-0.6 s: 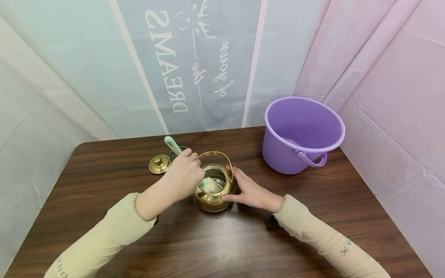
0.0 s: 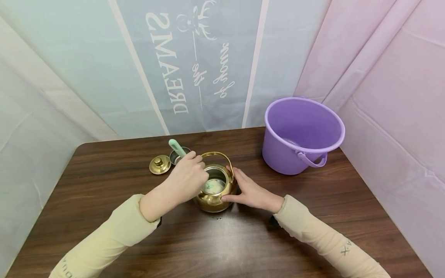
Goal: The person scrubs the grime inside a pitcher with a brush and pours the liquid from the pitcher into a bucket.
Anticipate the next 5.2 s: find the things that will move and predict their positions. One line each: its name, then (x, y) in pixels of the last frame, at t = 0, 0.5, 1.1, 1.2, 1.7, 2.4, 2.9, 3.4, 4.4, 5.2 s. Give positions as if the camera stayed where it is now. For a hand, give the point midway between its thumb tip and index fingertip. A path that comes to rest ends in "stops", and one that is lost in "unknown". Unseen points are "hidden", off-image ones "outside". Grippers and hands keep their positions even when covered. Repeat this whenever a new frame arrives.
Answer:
left hand: (200, 181) (203, 179) (203, 176) (203, 174) (204, 171) (205, 170) (202, 172) (198, 173) (196, 173) (202, 178)

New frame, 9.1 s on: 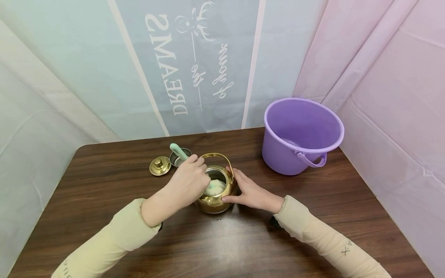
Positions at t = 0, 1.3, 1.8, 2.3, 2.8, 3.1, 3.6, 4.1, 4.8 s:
left hand: (203, 181) (205, 172) (203, 173) (200, 176) (198, 179) (198, 181) (197, 183) (197, 179) (197, 173)

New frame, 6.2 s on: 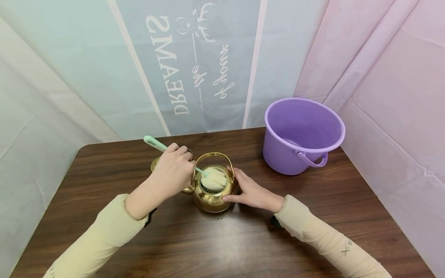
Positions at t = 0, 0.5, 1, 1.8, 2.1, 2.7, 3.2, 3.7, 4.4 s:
sponge brush with mint green handle: (185, 161) (180, 158) (173, 155) (159, 150) (154, 150) (143, 152) (133, 159) (123, 167) (114, 178)
left hand: (187, 168) (182, 165) (173, 160) (166, 145) (160, 147) (145, 151) (134, 158) (123, 165) (112, 179)

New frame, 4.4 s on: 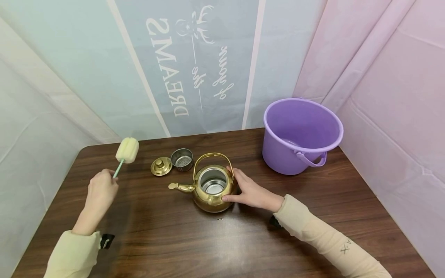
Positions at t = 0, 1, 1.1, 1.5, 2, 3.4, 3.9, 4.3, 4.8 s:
sponge brush with mint green handle: (115, 178) (115, 191) (115, 191) (117, 197) stops
left hand: (113, 178) (113, 194) (112, 196) (113, 201) (120, 192) (185, 182) (188, 184) (189, 185) (193, 184)

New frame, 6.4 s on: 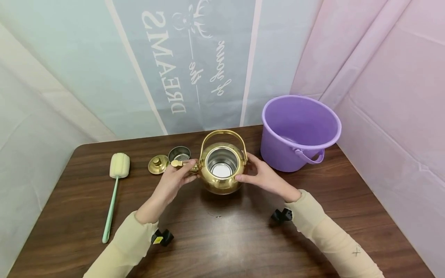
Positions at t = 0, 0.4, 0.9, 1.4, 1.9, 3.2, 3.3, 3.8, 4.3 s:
gold metal teapot: (222, 166) (227, 156) (232, 143) (238, 132) (245, 122) (280, 96) (283, 95) (295, 92) (302, 93)
left hand: (197, 163) (201, 151) (206, 139) (210, 128) (218, 119) (249, 95) (251, 94) (264, 92) (270, 94)
right hand: (241, 165) (245, 155) (252, 143) (259, 132) (267, 122) (305, 100) (307, 99) (321, 101) (325, 101)

